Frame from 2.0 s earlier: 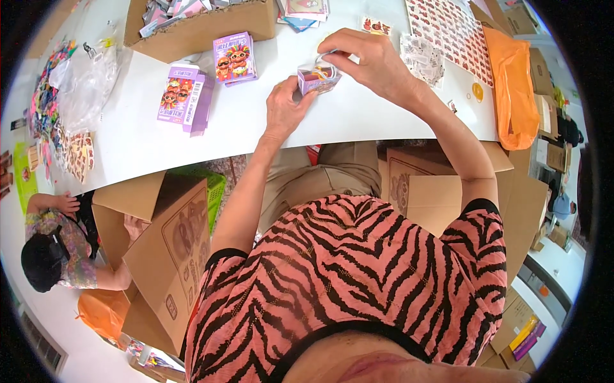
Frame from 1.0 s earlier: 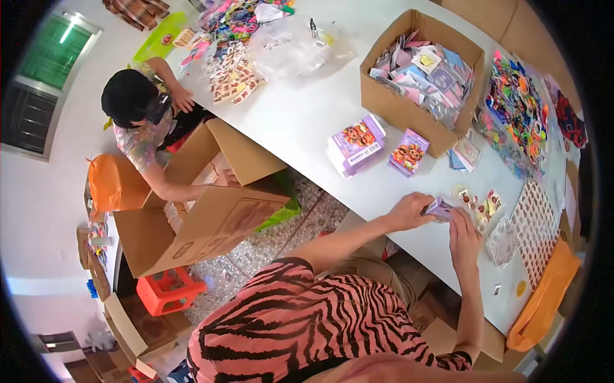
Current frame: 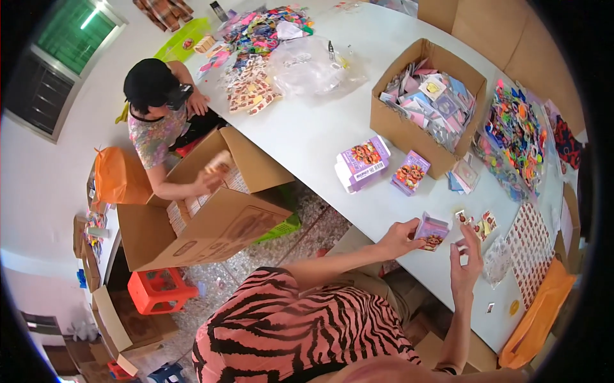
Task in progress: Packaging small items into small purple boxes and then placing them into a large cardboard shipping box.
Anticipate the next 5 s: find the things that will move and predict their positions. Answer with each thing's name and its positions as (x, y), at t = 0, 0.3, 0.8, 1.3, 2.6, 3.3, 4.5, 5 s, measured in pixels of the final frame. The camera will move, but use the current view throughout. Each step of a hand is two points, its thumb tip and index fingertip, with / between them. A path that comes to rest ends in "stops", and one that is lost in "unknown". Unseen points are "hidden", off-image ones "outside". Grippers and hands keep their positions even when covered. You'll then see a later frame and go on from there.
small purple printed box: (432, 232) (434, 250) (414, 272) (403, 287) (392, 300) (394, 304) (390, 305) (389, 304)
left hand: (421, 245)/(421, 232) (423, 259)/(428, 240) (403, 279)/(408, 252) (395, 284)/(405, 259) (390, 291)/(393, 283) (399, 288)/(400, 285) (387, 291)/(395, 286) (385, 291)/(392, 289)
right hand: (449, 250)/(457, 229) (438, 261)/(453, 239) (415, 283)/(432, 263) (408, 293)/(420, 275) (399, 303)/(406, 287) (410, 301)/(407, 294) (405, 306)/(404, 298) (396, 310)/(399, 298)

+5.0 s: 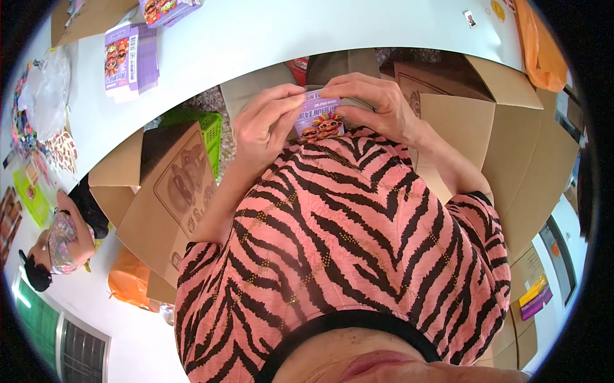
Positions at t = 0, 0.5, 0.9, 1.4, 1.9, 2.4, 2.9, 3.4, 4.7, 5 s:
small purple printed box: (319, 118) (300, 67) (157, 0) outside outside stops
small purple printed box: (121, 58) (121, 58) (121, 58) (121, 58) (128, 45) (137, 53) (287, 52) (297, 26) (278, 33) (285, 42)
left hand: (298, 108)/(301, 98) (316, 96)/(270, 46) (200, 15)/(144, 0) outside (152, 48)/(108, 48) (156, 59)/(115, 39) (260, 26)/(304, 9) (333, 39)/(319, 11) (318, 48)/(291, 16) (321, 59)/(297, 20)
right hand: (339, 113)/(324, 99) (334, 65)/(327, 47) (280, 25)/(267, 12) (300, 49)/(289, 42) (305, 48)/(294, 44) (293, 32)/(281, 24) (317, 10)/outside (328, 3)/outside (309, 32)/outside (317, 41)/outside

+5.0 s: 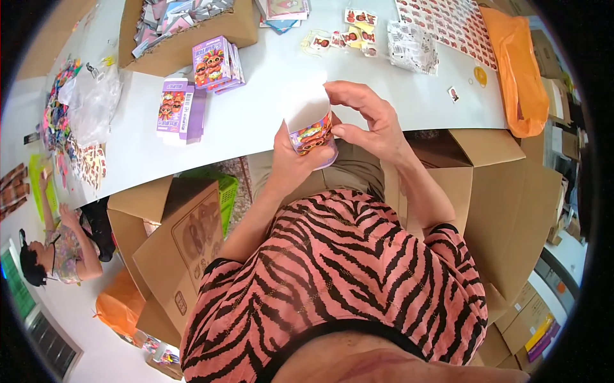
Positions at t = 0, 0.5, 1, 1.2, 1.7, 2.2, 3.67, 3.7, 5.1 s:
small purple printed box: (312, 132) (313, 134) (328, 161) (331, 167) (331, 184) (320, 151) (324, 155) (324, 155) (332, 134)
left hand: (334, 147)/(320, 115) (333, 147)/(320, 121) (324, 163)/(315, 139) (326, 171)/(304, 135) (322, 176)/(314, 159) (331, 160)/(325, 135) (336, 160)/(332, 140) (336, 160)/(332, 140) (308, 141)/(314, 112)
right hand: (333, 133)/(324, 91) (332, 142)/(323, 108) (343, 150)/(337, 135) (347, 156)/(342, 144) (349, 169)/(345, 159) (341, 140)/(337, 110) (334, 135)/(332, 135) (334, 135)/(332, 135) (338, 106)/(327, 107)

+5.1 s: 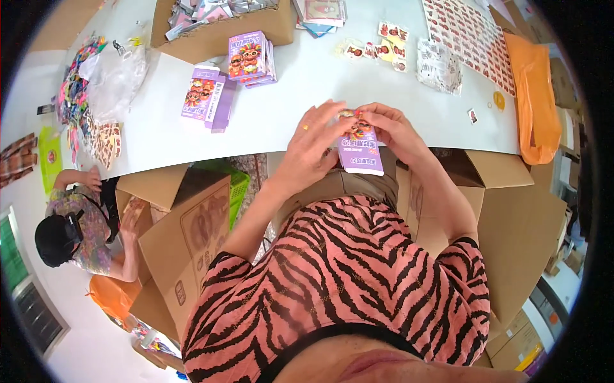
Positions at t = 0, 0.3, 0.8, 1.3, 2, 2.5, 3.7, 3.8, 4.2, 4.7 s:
small purple printed box: (358, 141) (339, 107) (333, 99) (333, 99) (329, 99) (318, 104) (326, 97) stops
pink card packet: (323, 11) (323, 11) (323, 10) (324, 14) (322, 91) hidden hidden hidden hidden hidden
left hand: (333, 145)/(344, 117) (328, 119)/(325, 105) (328, 110)/(322, 99) (329, 109)/(324, 97) (327, 107)/(322, 95) stops
right hand: (365, 114)/(354, 114) (352, 106)/(346, 106) (335, 23)/outside (336, 16)/(330, 2) (353, 91)/(337, 85) (339, 101)/(323, 96) (382, 49)/(377, 35) (394, 39)/(390, 25) (395, 33)/(388, 25) (396, 34)/(403, 33)

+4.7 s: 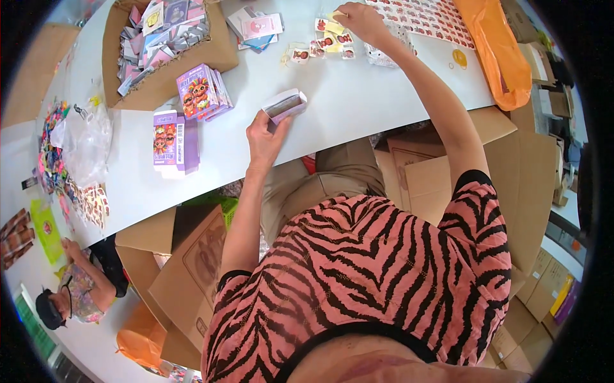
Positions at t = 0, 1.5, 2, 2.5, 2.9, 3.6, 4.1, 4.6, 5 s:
small purple printed box: (285, 106) (285, 106) (289, 107) (286, 108) (290, 108) (279, 117) (285, 110) (301, 107) (302, 108)
small yellow-backed sticker: (338, 16) (308, 125) (311, 130) (293, 105) (293, 104) (282, 116) (285, 109) hidden hidden
left hand: (287, 119)/(278, 111) (288, 117)/(280, 109) (290, 119)/(280, 113) (290, 118)/(280, 113) (293, 117)/(280, 115) (287, 121)/(277, 120) (293, 117)/(283, 108) (302, 119)/(293, 105) (304, 121)/(294, 105)
right hand: (337, 23)/(344, 20) (311, 119)/(298, 107) (325, 131)/(315, 124) (314, 101)/(311, 100) (309, 97)/(307, 94) (304, 115)/(305, 116) (308, 112)/(301, 105) (349, 65)/(343, 59) (386, 43)/(383, 35)

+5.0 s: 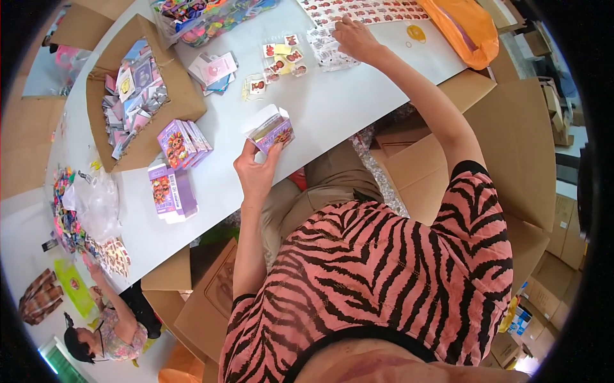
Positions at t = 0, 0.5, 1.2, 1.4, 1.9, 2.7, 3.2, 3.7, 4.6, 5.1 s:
small purple printed box: (272, 133) (272, 130) (283, 129) (281, 127) (276, 132) (259, 128) (247, 129) (244, 128) (254, 121) (258, 126)
small white printed sheet: (332, 47) (332, 46) (259, 124) (253, 125) (242, 133) (243, 121) (232, 122) (228, 123) hidden hidden
purple plastic keychain: hidden hidden hidden hidden hidden hidden hidden hidden (218, 103) (219, 122)
left hand: (276, 145)/(265, 132) (277, 144)/(265, 132) (289, 138)/(281, 128) (287, 139)/(277, 128) (282, 142)/(273, 133) (268, 139)/(258, 125) (253, 140)/(243, 127) (251, 140)/(243, 128) (259, 134)/(251, 120) (264, 138)/(253, 127)
right hand: (342, 45)/(336, 37) (331, 32)/(331, 30) (279, 115)/(267, 108) (285, 114)/(270, 107) (283, 125)/(262, 113) (258, 100)/(248, 95) outside outside (219, 82)/(232, 86) (233, 112)/(230, 105)

